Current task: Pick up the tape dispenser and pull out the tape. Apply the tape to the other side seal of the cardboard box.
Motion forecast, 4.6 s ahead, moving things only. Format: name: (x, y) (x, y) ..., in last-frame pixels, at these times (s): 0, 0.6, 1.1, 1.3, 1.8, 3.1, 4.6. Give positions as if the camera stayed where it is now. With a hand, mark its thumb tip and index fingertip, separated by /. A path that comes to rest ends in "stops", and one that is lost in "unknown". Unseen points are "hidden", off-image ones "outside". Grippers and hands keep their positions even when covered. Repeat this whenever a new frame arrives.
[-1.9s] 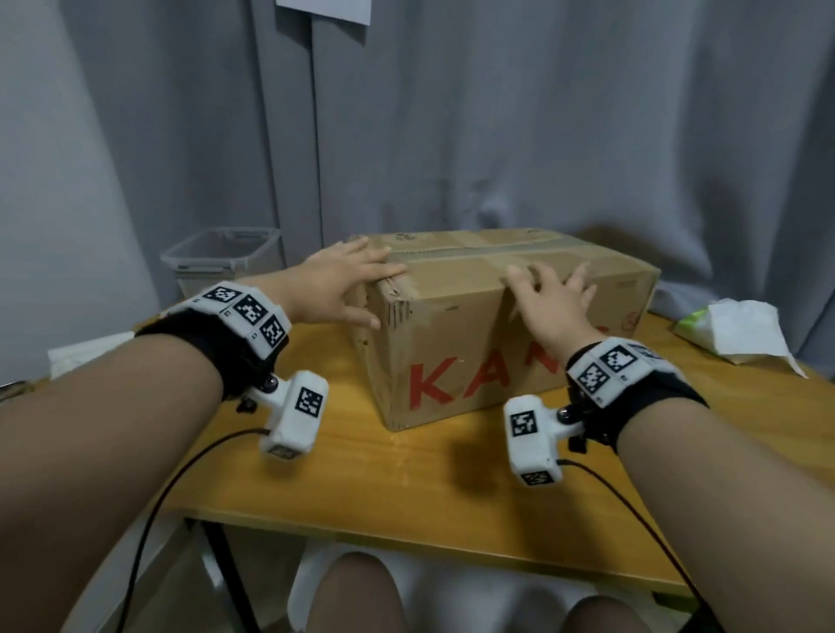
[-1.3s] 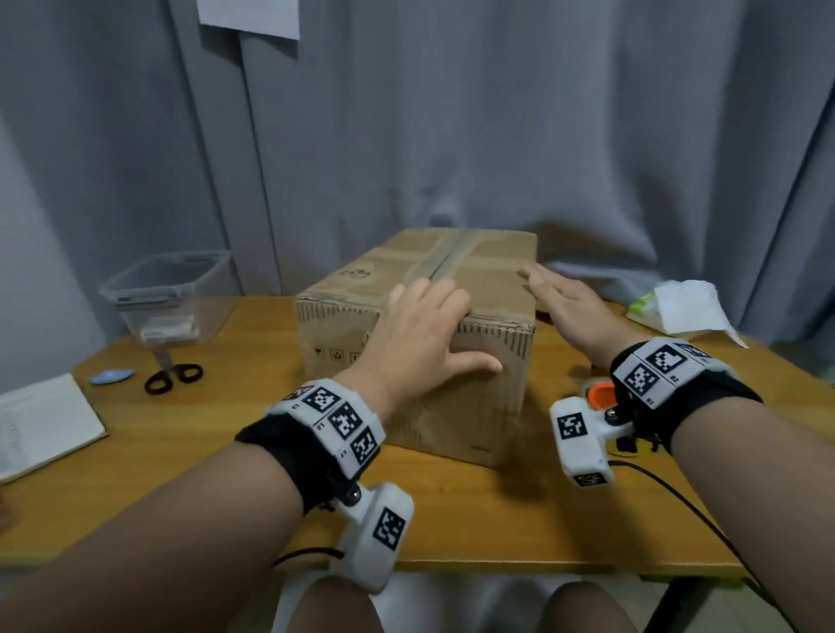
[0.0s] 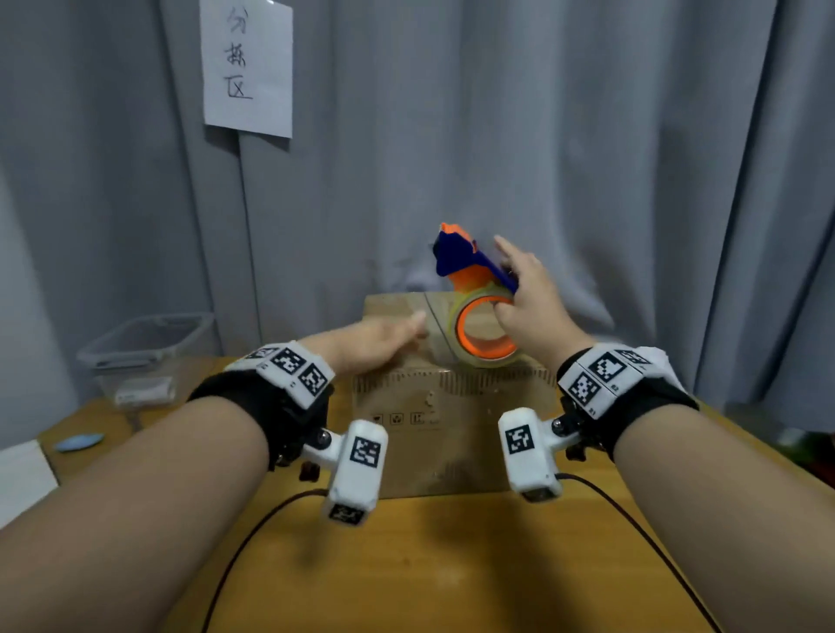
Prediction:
blue and orange tape dispenser: (478, 298) (456, 313) (434, 313) (426, 299) (467, 348) (471, 356) (457, 362)
left hand: (429, 313)/(433, 338) (399, 260)/(413, 299) (376, 271)/(380, 282) (358, 280)/(361, 287) (300, 348)/(297, 358) (337, 351)/(316, 384) (352, 386)/(344, 428)
right hand: (498, 307)/(495, 242) (487, 321)/(468, 270) (446, 324)/(441, 262) (447, 299)/(403, 229) (457, 342)/(422, 299) (444, 359)/(453, 319) (440, 360)/(442, 323)

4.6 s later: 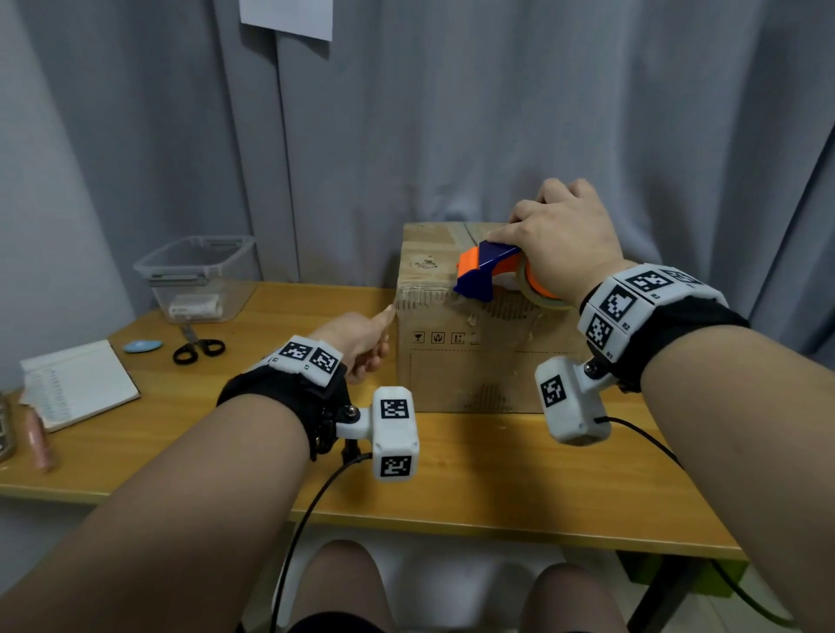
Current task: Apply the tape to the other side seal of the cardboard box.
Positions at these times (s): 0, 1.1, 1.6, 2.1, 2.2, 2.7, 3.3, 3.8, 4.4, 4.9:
brown cardboard box: (480, 333) (480, 333) (480, 333) (480, 333) (485, 329) (493, 327) (497, 325) (460, 319) (466, 313) (475, 316)
blue and orange tape dispenser: (514, 271) (519, 270) (526, 265) (526, 261) (526, 262) (533, 267) (536, 269) (476, 253) (567, 267) (564, 274)
left hand: (396, 303)/(388, 340) (395, 253)/(420, 252) (411, 309)/(427, 268) (415, 306)/(427, 270) (415, 304)/(428, 269) (421, 296)/(433, 269) (443, 313)/(451, 265) (394, 293)/(400, 263) (400, 291)/(404, 265) (453, 302)/(442, 282)
right hand: (488, 278)/(491, 241) (491, 282)/(498, 236) (527, 246)/(499, 221) (549, 236)/(502, 216) (547, 236)/(500, 214) (545, 241)/(492, 209) (522, 246)/(484, 212) (468, 228)/(418, 207) (560, 245)/(508, 225) (564, 252)/(505, 234)

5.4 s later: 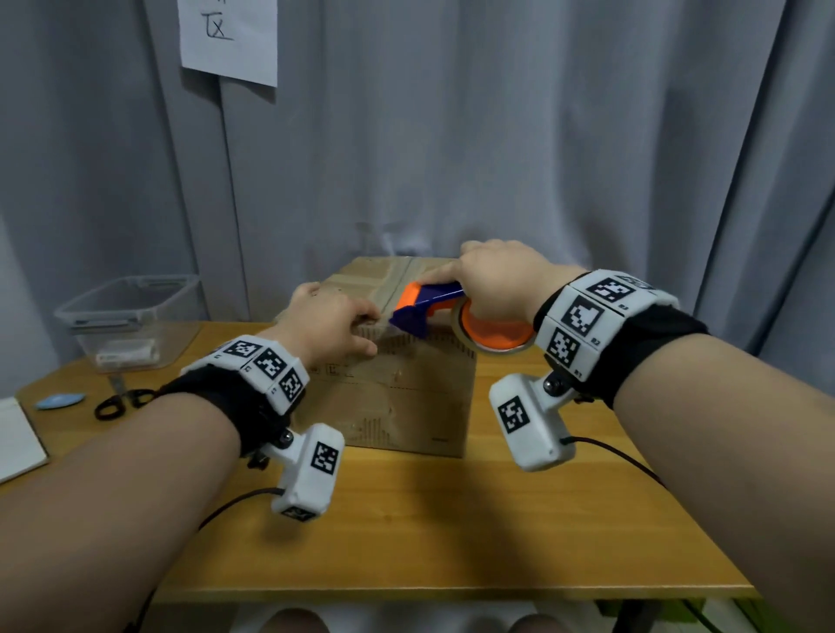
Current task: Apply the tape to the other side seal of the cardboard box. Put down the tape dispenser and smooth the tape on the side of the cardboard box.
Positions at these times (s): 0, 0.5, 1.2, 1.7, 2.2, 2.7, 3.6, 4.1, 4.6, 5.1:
blue and orange tape dispenser: (463, 315) (522, 313) (527, 320) (573, 334) (624, 346) (612, 366) (600, 423) (601, 427) (574, 429) (583, 474)
left hand: (380, 341)/(381, 311) (375, 340)/(372, 312) (439, 350)/(441, 314) (439, 350)/(429, 316) (463, 355)/(449, 321) (483, 350)/(471, 325) (482, 352)/(472, 328) (483, 352)/(472, 327) (489, 354)/(472, 326) (494, 346)/(466, 345)
right hand: (453, 292)/(409, 276) (513, 283)/(452, 271) (519, 290)/(457, 276) (544, 302)/(493, 279) (589, 321)/(535, 289) (595, 354)/(552, 311) (575, 380)/(525, 353) (580, 388)/(547, 377) (572, 429)/(582, 431) (471, 384)/(497, 317)

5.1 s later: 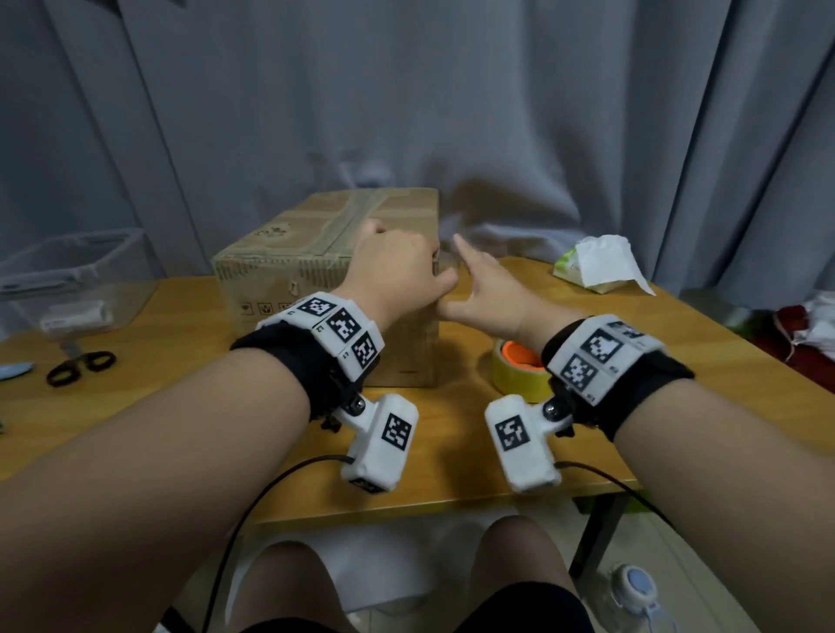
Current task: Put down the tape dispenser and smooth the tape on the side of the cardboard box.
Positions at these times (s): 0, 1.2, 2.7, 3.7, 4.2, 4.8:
left hand: (452, 265)/(426, 269) (449, 272)/(449, 241) (417, 281)/(405, 242) (278, 276)/(280, 244) (253, 284)/(261, 264) (265, 262)/(282, 254)
right hand: (432, 308)/(457, 236) (464, 291)/(471, 289) (456, 323)/(456, 311) (316, 275)/(311, 249) (295, 272)/(303, 282) (260, 245)/(286, 261)

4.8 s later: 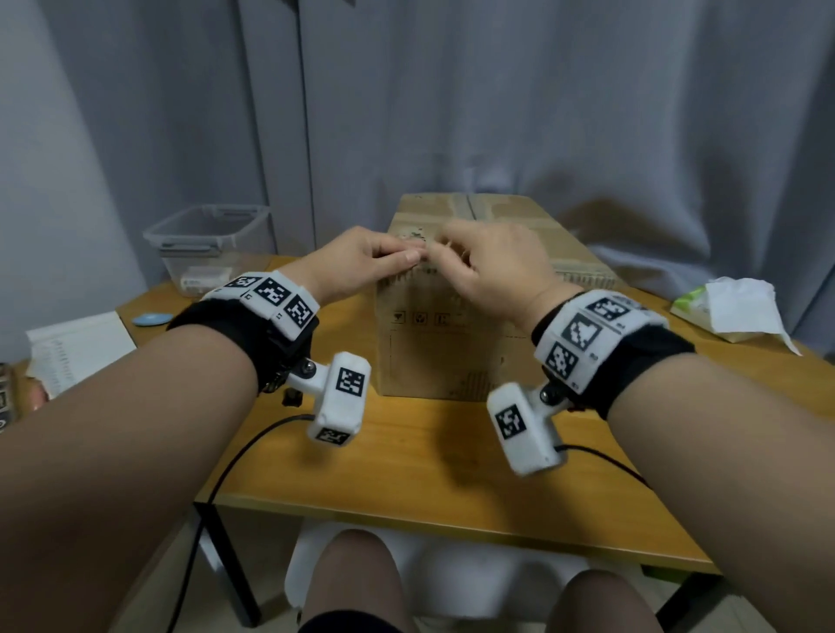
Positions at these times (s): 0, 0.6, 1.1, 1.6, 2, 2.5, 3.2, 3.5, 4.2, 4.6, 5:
left hand: (419, 259)/(429, 252) (416, 278)/(427, 256) (488, 268)/(442, 245) (504, 237)/(460, 249) (557, 256)/(523, 258) (569, 284)/(516, 263) (607, 288)/(576, 257) (608, 288)/(577, 257) (611, 285)/(578, 259) (608, 283)/(572, 264) (581, 279)/(551, 258)
right hand: (427, 243)/(443, 262) (419, 300)/(429, 246) (498, 252)/(497, 262) (501, 297)/(509, 237) (616, 236)/(604, 227) (626, 263)/(632, 251) (615, 312)/(614, 319) (642, 308)/(644, 316) (636, 320)/(635, 297) (627, 295)/(614, 280) (605, 292)/(603, 291)

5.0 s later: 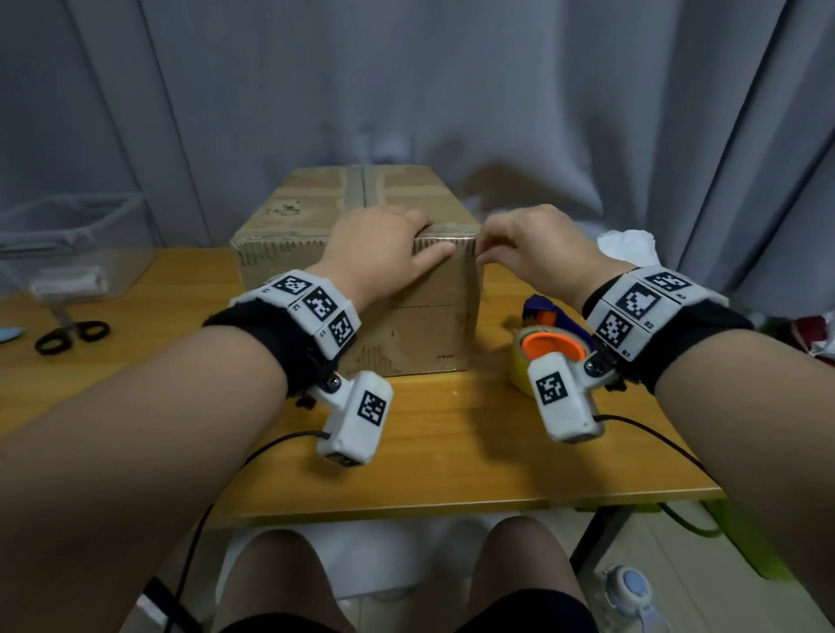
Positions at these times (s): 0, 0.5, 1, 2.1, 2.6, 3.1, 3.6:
brown cardboard box: (363, 268) (367, 269) (366, 270) (357, 277) (337, 270) (327, 249) (339, 236)
blue and orange tape dispenser: (551, 339) (551, 339) (551, 339) (551, 339) (551, 339) (518, 294) (507, 269)
left hand: (452, 241)/(428, 223) (454, 241)/(429, 223) (445, 228)/(439, 219) (285, 245)/(278, 242) (376, 294)/(368, 227) (457, 243)/(446, 205) (458, 225)/(453, 190)
right hand: (479, 253)/(478, 252) (458, 291)/(484, 293) (454, 232)/(454, 205) (451, 219)/(441, 215) (463, 262)/(481, 231) (503, 312)/(495, 291) (502, 257)/(494, 236)

